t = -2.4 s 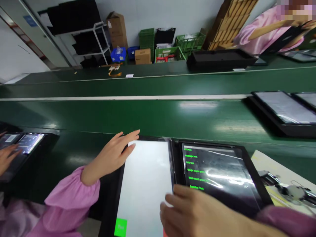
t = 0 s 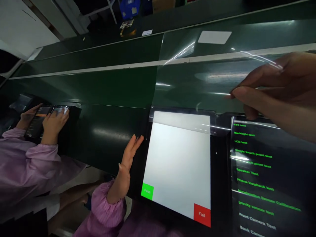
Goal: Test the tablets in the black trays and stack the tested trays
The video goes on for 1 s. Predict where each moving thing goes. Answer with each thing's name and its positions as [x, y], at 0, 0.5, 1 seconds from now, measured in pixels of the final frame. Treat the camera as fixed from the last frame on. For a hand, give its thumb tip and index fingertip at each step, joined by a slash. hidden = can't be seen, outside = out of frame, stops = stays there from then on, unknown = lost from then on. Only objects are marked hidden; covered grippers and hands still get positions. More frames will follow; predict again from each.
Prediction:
left hand: [117, 161]/[133, 137] [121, 156]/[132, 135] [125, 157]/[135, 136]

